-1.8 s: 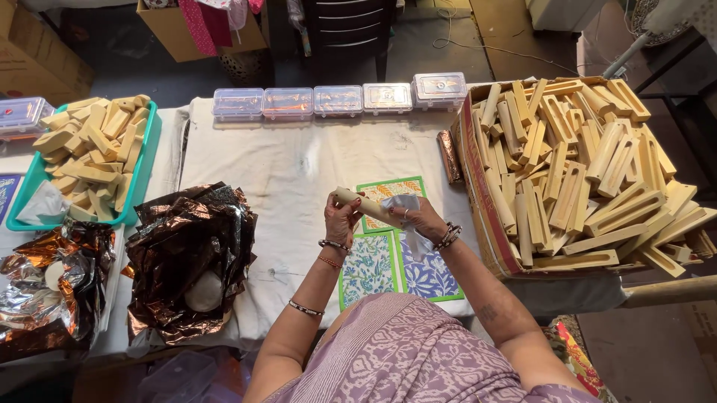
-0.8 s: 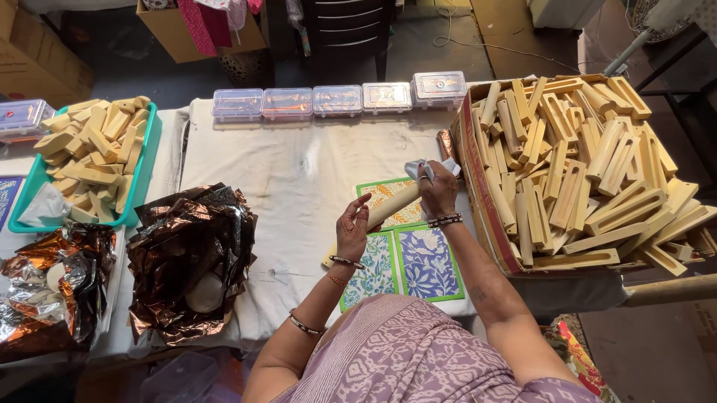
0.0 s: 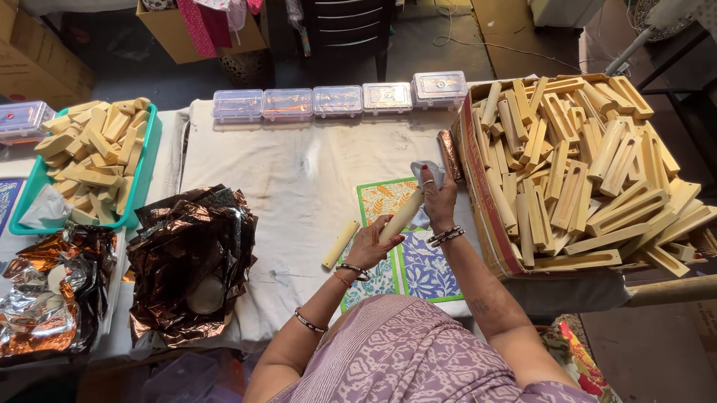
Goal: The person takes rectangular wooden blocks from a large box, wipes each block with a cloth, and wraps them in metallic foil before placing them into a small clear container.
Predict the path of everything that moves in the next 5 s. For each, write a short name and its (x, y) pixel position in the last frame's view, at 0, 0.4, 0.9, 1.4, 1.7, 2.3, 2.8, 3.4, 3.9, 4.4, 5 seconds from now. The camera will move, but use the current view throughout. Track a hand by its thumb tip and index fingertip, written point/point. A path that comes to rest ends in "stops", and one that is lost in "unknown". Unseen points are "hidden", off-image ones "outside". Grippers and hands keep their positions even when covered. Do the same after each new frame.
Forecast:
wooden block: (402, 215) (393, 229) (391, 226) (399, 173) (387, 181) (364, 169) (388, 170) (379, 210) (370, 181) (381, 173) (385, 203)
pale blue-grey cloth: (428, 174) (414, 191) (410, 187) (392, 190) (427, 158) (379, 197) (372, 185) (392, 172) (395, 186) (384, 205) (404, 168)
left hand: (405, 237)/(394, 218) (403, 249)/(393, 233) (403, 244)/(391, 230) (376, 192)/(382, 205) (390, 197)/(388, 194) (376, 186)/(372, 182) (362, 195)/(375, 200) (374, 202)/(382, 208) (365, 190)/(373, 196) (377, 193)/(384, 194) (376, 198)/(383, 211)
right hand: (422, 170)/(423, 169) (394, 199)/(398, 193) (389, 202)/(391, 193) (376, 190)/(376, 182) (432, 134)/(427, 131) (375, 208)/(375, 187) (369, 200)/(362, 189) (378, 185)/(382, 181) (394, 198)/(403, 184) (376, 225)/(381, 199) (393, 172)/(398, 169)

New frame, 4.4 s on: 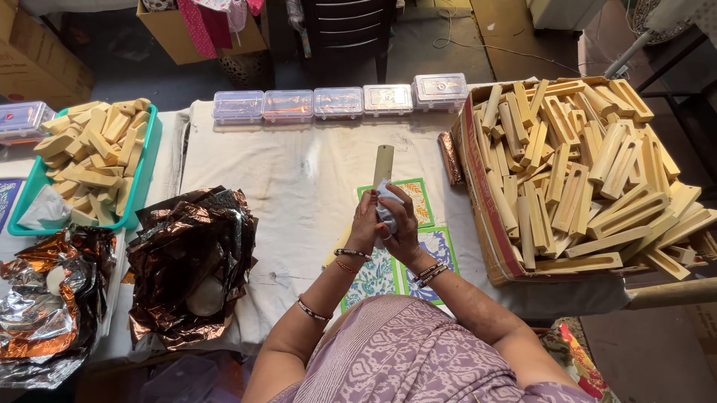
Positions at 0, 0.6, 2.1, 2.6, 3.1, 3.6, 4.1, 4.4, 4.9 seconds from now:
wooden block: (382, 174) (386, 204) (388, 221) (364, 223) (379, 234) (406, 215) (387, 201) (377, 216) (378, 254)
wooden block: (337, 247) (337, 247) (337, 247) (342, 234) (345, 224) (348, 217) (381, 206) (370, 221) (380, 259)
pale blue-grey cloth: (387, 206) (407, 169) (416, 190) (459, 230) stops
left hand: (378, 194)/(385, 195) (377, 199)/(385, 212) (380, 212)/(384, 232) (363, 233)/(361, 233) (365, 234)/(364, 233) (356, 237)/(348, 231) (385, 225)/(383, 210) (377, 226)/(370, 211) (366, 259)/(370, 247)
right hand: (377, 226)/(382, 200) (394, 173)/(400, 170) (396, 189)/(403, 189) (444, 235)/(453, 220) (396, 241)/(392, 226) (402, 230)/(402, 224) (385, 222)/(381, 206) (386, 233)/(388, 214) (390, 261)/(384, 240)

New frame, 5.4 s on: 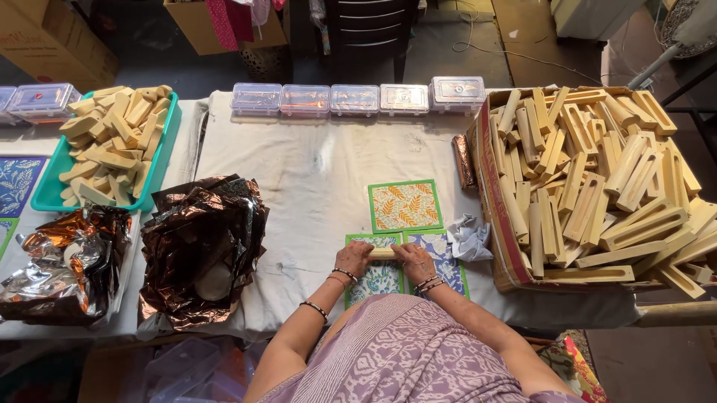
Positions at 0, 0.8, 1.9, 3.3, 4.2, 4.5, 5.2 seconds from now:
wooden block: (382, 254) (379, 253) (396, 244) (413, 228) (384, 228) (368, 234) (365, 255)
wooden block: (382, 257) (379, 258) (394, 247) (409, 231) (382, 233) (366, 237) (363, 259)
copper and silver foil sheet: (210, 249) (209, 239) (350, 213) (318, 230) (380, 245) (376, 232) (367, 234)
left hand: (372, 258)/(373, 249) (205, 252)/(204, 250) (323, 196)/(331, 193) (348, 224)/(348, 225) (367, 278)/(375, 263) (368, 265)/(376, 258) (365, 265)/(367, 262)
right hand: (401, 257)/(391, 245) (401, 259)/(391, 246) (411, 254)/(406, 241) (419, 243)/(423, 228) (397, 240)/(396, 227) (381, 246)/(381, 232) (376, 260)/(367, 250)

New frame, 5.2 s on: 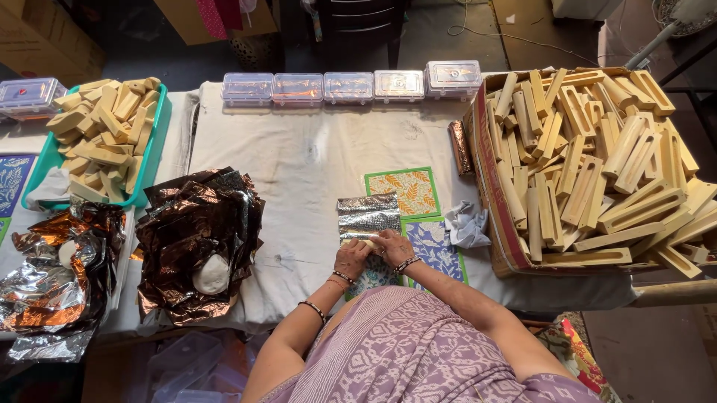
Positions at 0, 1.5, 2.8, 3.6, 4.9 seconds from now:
left hand: (367, 253)/(369, 250) (350, 236)/(358, 226) (358, 241)/(363, 229) (356, 237)/(361, 227) (357, 241)/(363, 234)

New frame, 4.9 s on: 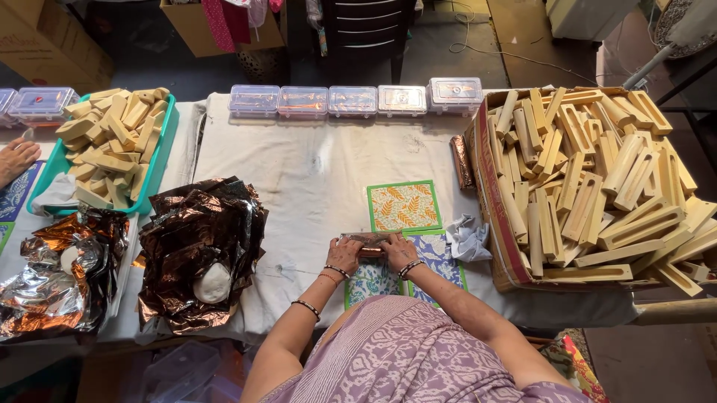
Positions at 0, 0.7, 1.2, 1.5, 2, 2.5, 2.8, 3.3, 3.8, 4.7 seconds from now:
copper and silver foil sheet: (370, 243) (370, 244) (370, 244) (371, 246) (372, 246) (370, 242) (370, 212) (379, 203) (377, 197) (379, 203)
left hand: (357, 252)/(363, 245) (358, 251)/(362, 240) (360, 250)/(361, 240) (355, 249)/(361, 241) (356, 254)/(362, 239) (354, 243)/(352, 219) (354, 202)/(358, 194) (370, 199)/(374, 189) (370, 201)/(358, 174) (359, 190)/(352, 193)
right hand: (388, 253)/(381, 245) (385, 253)/(384, 243) (387, 248)/(383, 244) (384, 258)/(383, 244) (392, 249)/(382, 241) (383, 252)/(382, 241) (389, 219)/(379, 221) (400, 210)/(390, 204) (400, 213)/(398, 194) (399, 223)/(396, 198)

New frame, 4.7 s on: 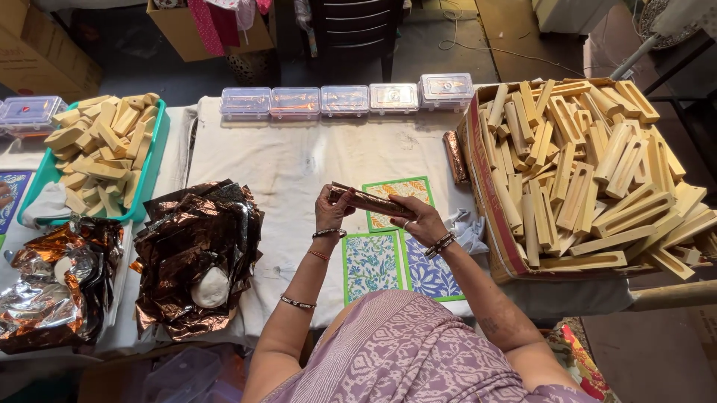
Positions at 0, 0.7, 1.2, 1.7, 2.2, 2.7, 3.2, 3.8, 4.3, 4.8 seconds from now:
pale blue-grey cloth: (466, 231) (466, 231) (466, 231) (466, 231) (466, 231) (466, 231) (466, 231) (466, 231) (470, 230) (409, 240)
copper and silver foil sheet: (372, 201) (419, 171) (445, 155) (447, 150) (443, 152) (446, 162) stops
clear plastic container: hidden hidden hidden hidden hidden hidden hidden (136, 400) (358, 183) (374, 215)
left hand: (352, 189)/(346, 193) (356, 237)/(344, 231) (362, 258)/(354, 246) (361, 251)/(355, 240) (356, 250)/(351, 240) (240, 362)/(228, 369) outside (111, 376)/(101, 388) (355, 226)/(348, 212) (392, 249)/(393, 223)
right hand: (392, 221)/(389, 196) (428, 190)/(431, 184) (445, 167)/(446, 170) (453, 160)/(452, 165) (453, 174)/(461, 177) (404, 223)/(404, 219) (404, 234)/(404, 230) (413, 231)/(414, 226) (451, 246)/(455, 229) (408, 235)/(411, 243)

